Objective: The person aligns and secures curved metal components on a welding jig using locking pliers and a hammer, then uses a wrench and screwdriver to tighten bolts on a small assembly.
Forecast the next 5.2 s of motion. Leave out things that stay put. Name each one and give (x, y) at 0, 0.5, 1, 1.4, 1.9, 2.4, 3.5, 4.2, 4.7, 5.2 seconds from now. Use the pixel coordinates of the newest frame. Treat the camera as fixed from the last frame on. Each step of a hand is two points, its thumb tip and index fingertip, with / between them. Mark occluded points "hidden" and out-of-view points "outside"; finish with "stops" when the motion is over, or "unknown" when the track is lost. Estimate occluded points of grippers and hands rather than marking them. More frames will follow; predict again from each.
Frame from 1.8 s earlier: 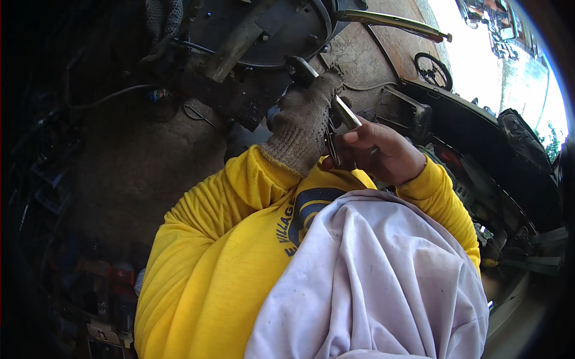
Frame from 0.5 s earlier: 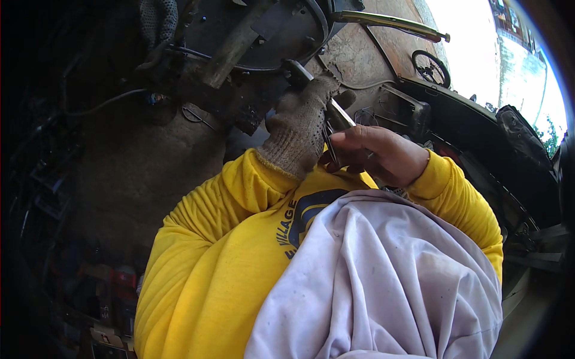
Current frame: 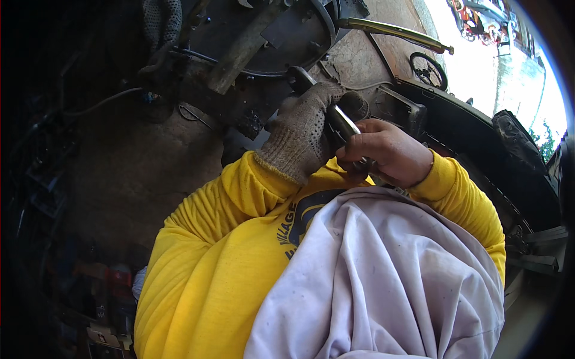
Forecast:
left hand: (344, 127)/(342, 96) (331, 117)/(323, 97) (272, 125)/(268, 103) (267, 114)/(265, 84) (253, 115)/(248, 106) (230, 123)/(210, 108) (214, 104)/(199, 94) (169, 85)/(130, 88) (193, 81)/(167, 80) (210, 97)/(189, 95)
right hand: (349, 168)/(340, 164) (382, 96)/(333, 130) (351, 142)/(350, 139) (344, 152)/(343, 153) (341, 122)/(339, 125) (342, 108)/(338, 111) (331, 102)/(327, 106) (310, 131)/(312, 117) (322, 125)/(322, 120) (366, 64)/(360, 66)

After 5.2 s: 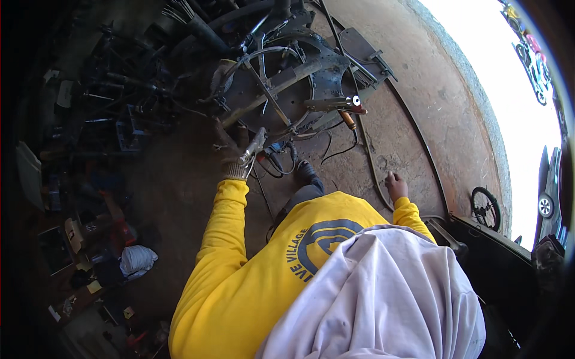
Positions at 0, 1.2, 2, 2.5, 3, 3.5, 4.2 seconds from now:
ball-peen hammer: hidden hidden hidden (335, 76) (337, 60) (349, 28) (405, 24)
left hand: (247, 148)/(237, 140) (234, 135)/(217, 130) (231, 136)/(221, 129) (229, 129)/(227, 117) (230, 134)/(225, 116) (230, 134)/(227, 122) (224, 135)/(219, 122)
right hand: (389, 172)/(386, 176) (253, 33)/(244, 30) (259, 0)/outside (348, 82)/(354, 90) (358, 67)/(354, 68) (353, 43)/(350, 54) (387, 56)/(366, 62)

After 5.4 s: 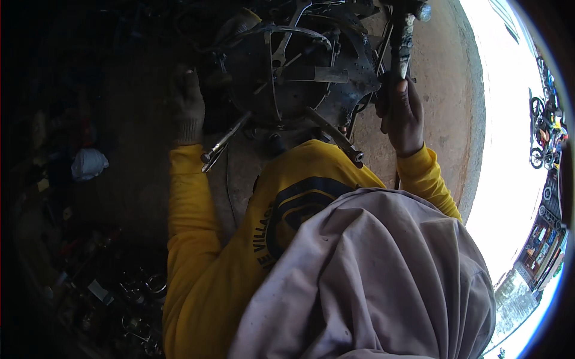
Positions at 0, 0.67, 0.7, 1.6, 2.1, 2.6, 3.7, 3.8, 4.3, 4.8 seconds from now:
ball-peen hammer: (404, 49) (167, 81) (176, 86) (199, 94) (146, 99) (172, 115) (184, 87) (159, 74) (271, 75) (357, 95)
left hand: (197, 78)/(192, 62) (173, 109)/(174, 94) (180, 112)/(180, 98) (177, 113)/(179, 98) (162, 108)/(149, 97) (180, 115)/(171, 101) (183, 111)/(169, 101) (172, 99)/(159, 89) outside (220, 84)/(217, 78)
right hand: (399, 79)/(381, 86) (342, 61)/(343, 47) (342, 68)/(341, 54) (340, 76)/(340, 65) (342, 77)/(342, 65) (344, 76)/(345, 66) (345, 75)/(344, 65) (346, 73)/(345, 62) outside (371, 119)/(368, 123)

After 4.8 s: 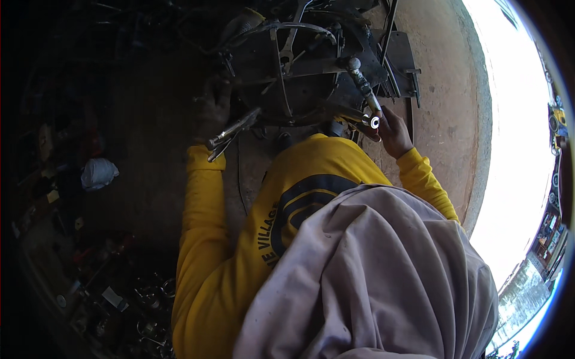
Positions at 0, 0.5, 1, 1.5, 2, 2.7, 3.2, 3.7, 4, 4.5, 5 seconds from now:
brass-tinted locking pliers: (351, 116) (351, 116) (351, 116) (351, 116) hidden hidden (359, 142) (372, 144) (362, 134) (353, 122) (344, 111)
ball-peen hammer: (364, 88) (368, 87) (375, 81) (385, 73) (335, 74) (338, 8) (300, 19) hidden hidden hidden hidden
left hand: (227, 85)/(224, 80) (229, 93)/(231, 78) (232, 81)/(226, 79) (197, 92)/(189, 84) (388, 137)/(404, 110) (375, 144)/(387, 125) (364, 148)/(368, 114) (373, 150)/(384, 118) (375, 153)/(387, 125) (381, 132)/(390, 109) (387, 147)/(398, 128)
right hand: (379, 110)/(377, 115) (380, 109)/(380, 115) (386, 109)/(380, 109) (377, 115)/(367, 106) (345, 128)/(340, 117) (345, 18)/(348, 9) (330, 30)/(324, 21) (383, 130)/(359, 127) (389, 137)/(371, 136) (384, 161)/(373, 153) (384, 145)/(371, 127)

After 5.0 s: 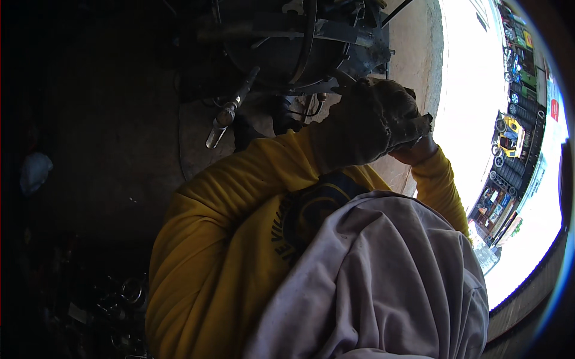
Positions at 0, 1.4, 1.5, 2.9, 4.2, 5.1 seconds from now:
brass-tinted locking pliers: (352, 86) (362, 98) (361, 97) (386, 118) (397, 122) (378, 95)
left hand: (406, 135)/(423, 120) (415, 164)/(434, 147) (414, 163)/(433, 146) (384, 118)/(393, 100) (397, 128)/(400, 93) (381, 134)/(384, 114)
right hand: (392, 129)/(374, 107) (407, 119)/(382, 113) (406, 119)/(382, 114) (409, 123)/(387, 125) (430, 112)/(396, 120) (391, 126)/(381, 112)

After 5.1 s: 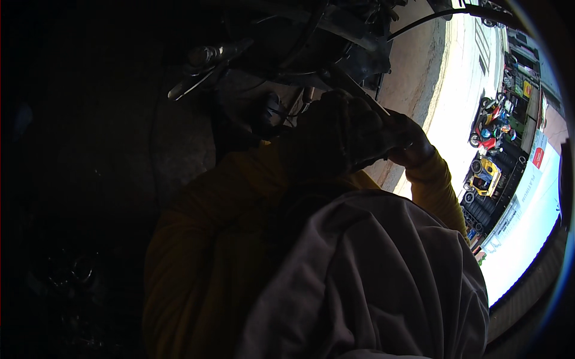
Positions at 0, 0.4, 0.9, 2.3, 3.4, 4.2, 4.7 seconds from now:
brass-tinted locking pliers: (370, 102) (381, 116) hidden (369, 105) stops
left hand: (368, 140)/(376, 119) (378, 123)/(396, 95) (372, 102)/(376, 89) (289, 109)/(290, 82) (201, 118)/(196, 113) (221, 154)/(215, 151) (260, 185)/(255, 184)
right hand: (378, 136)/(370, 120) (388, 137)/(375, 125) (386, 121)/(376, 123) (358, 116)/(346, 110) (345, 129)/(346, 124) outside (282, 29)/(262, 23)

